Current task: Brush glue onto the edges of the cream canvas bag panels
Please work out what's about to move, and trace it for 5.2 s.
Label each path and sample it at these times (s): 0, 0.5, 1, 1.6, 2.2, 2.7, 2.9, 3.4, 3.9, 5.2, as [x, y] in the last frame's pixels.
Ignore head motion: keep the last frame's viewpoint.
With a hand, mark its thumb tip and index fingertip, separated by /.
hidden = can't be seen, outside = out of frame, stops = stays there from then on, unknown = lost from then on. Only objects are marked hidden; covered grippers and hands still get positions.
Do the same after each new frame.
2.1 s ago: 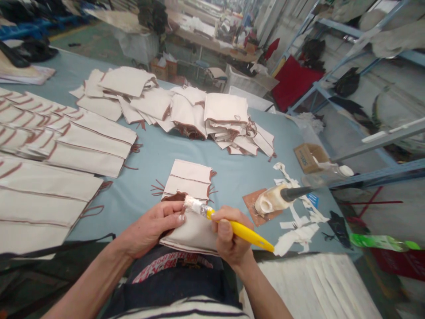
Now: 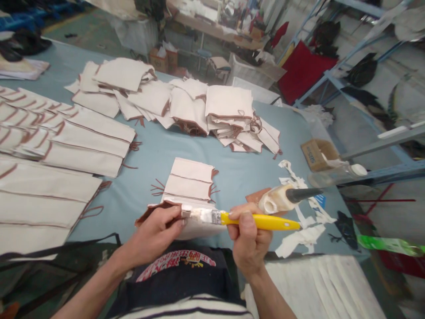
yellow-handled glue brush: [243, 219] [232, 217] [228, 225] [249, 249] [238, 205] [221, 194] [215, 190] [200, 181] [198, 186] hidden
cream canvas panel with brown edges: [187, 222] [201, 233] [197, 236] [198, 229] [177, 210] [93, 194] [63, 204] [52, 188] [120, 209] [119, 209]
left hand: [186, 220]/[180, 233] [188, 222]/[183, 232] [188, 226]/[183, 235] [180, 224]/[176, 228] [153, 205]/[142, 209] [54, 190]/[40, 200] [6, 202]/[11, 207] [0, 193]/[2, 204] [114, 254]/[117, 245] [86, 212]/[82, 210]
right hand: [243, 214]/[227, 222] [224, 216]/[214, 216] [222, 221]/[210, 221] [239, 245]/[225, 238] [242, 201]/[237, 200] unknown

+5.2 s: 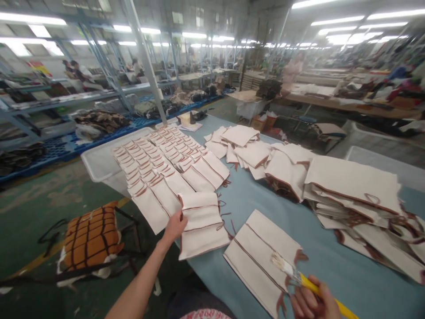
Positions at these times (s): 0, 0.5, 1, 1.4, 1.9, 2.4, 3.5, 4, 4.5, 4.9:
yellow-handled glue brush: hidden hidden [297, 282] [314, 288] outside outside outside outside outside outside
cream canvas panel with brown edges: [203, 223] [185, 213] [169, 204] [179, 202] stops
cream canvas panel with brown edges: [263, 260] [263, 260] [263, 260] [263, 260] [265, 250] [264, 244] [294, 311] [279, 309] [282, 314] [289, 287]

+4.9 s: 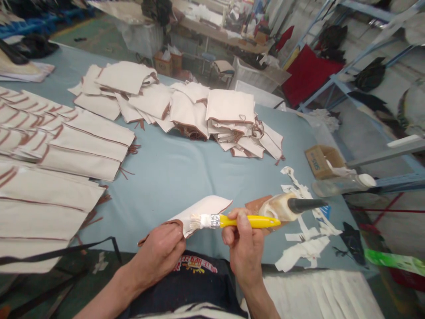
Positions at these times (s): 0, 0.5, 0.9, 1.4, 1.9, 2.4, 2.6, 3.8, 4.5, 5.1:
yellow-handled glue brush: [234, 222] [228, 228] [227, 233] [245, 220] [244, 223] [222, 236] [213, 239] [239, 220] [212, 216] [206, 210]
cream canvas panel with brown edges: [190, 219] [186, 207] [185, 207] [182, 208] [180, 210] [177, 213] [178, 215] [182, 239] [170, 253] [166, 263]
left hand: [181, 234]/[180, 253] [179, 225]/[181, 241] [177, 225]/[179, 242] [177, 226]/[178, 239] [178, 226]/[180, 239] [176, 231]/[179, 245] [172, 234]/[176, 247] [177, 228]/[177, 233] [171, 234]/[164, 242] [172, 236]/[180, 235]
right hand: [240, 209]/[228, 218] [232, 219]/[218, 231] [225, 219]/[214, 231] [245, 208]/[232, 218] [238, 217]/[226, 226] [223, 222]/[212, 233] [210, 226]/[197, 238] [241, 216]/[223, 218] [209, 219]/[197, 218] [203, 206]/[196, 202]

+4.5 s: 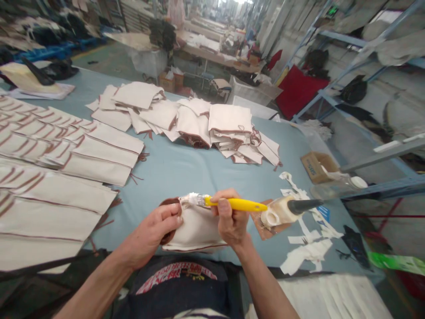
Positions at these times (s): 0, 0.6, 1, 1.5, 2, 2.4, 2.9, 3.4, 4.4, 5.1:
yellow-handled glue brush: [224, 203] [218, 201] [232, 186] [230, 243] [242, 229] [229, 231] [234, 212] [241, 238] [230, 230] [247, 200]
cream canvas panel with brown edges: [196, 225] [196, 229] [196, 218] [185, 221] [188, 220] [184, 219] [191, 223] [194, 243] [197, 251] [208, 223]
left hand: [191, 218]/[184, 227] [192, 219]/[196, 223] [190, 235]/[194, 246] [187, 237]/[181, 254] [188, 231]/[184, 244] [185, 227]/[180, 243] [193, 220]/[194, 223] [189, 232]/[183, 235] [197, 241]/[188, 246] [191, 234]/[197, 221]
right hand: [223, 204]/[212, 206] [215, 197]/[209, 194] [231, 180]/[224, 180] [223, 236]/[214, 243] [229, 227]/[215, 232] [223, 226]/[212, 232] [238, 201]/[225, 214] [229, 230]/[217, 233] [221, 223]/[210, 223] [244, 196]/[234, 196]

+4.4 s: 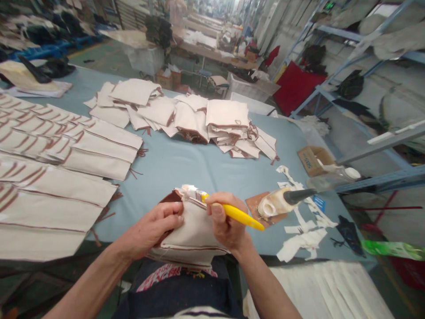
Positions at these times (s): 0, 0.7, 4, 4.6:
yellow-handled glue brush: [222, 208] [239, 186] hidden [230, 203]
cream canvas panel with brown edges: [192, 230] [203, 208] [203, 230] [202, 236]
left hand: [192, 221]/[185, 228] [187, 218]/[193, 208] [197, 223]/[205, 222] [192, 227]/[198, 220]
right hand: [213, 202]/[204, 204] [237, 181]/[228, 183] unknown

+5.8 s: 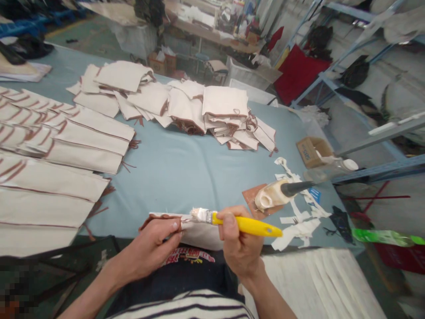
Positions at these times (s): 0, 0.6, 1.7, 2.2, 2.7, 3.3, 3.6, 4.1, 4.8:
yellow-handled glue brush: [235, 222] [250, 243] [245, 229] [225, 221] [233, 217] [229, 210] [229, 211] [228, 233] [240, 209]
cream canvas panel with brown edges: [189, 230] [189, 219] [187, 219] [183, 222] [203, 237] [204, 237] [204, 239] [201, 235] [192, 223]
left hand: [184, 233]/[181, 246] [180, 226]/[180, 245] [184, 226]/[185, 242] [183, 226]/[183, 243] [195, 227]/[194, 230] [198, 227]/[200, 227] [198, 228]/[199, 227] [195, 222]/[195, 223] [185, 215]/[188, 221]
right hand: [226, 211]/[218, 215] [228, 227]/[218, 234] [227, 218]/[217, 226] [223, 210]/[213, 226] [221, 211]/[212, 215] [224, 208]/[213, 213] [223, 209]/[213, 215] [213, 222]/[206, 225] [230, 200]/[222, 209]

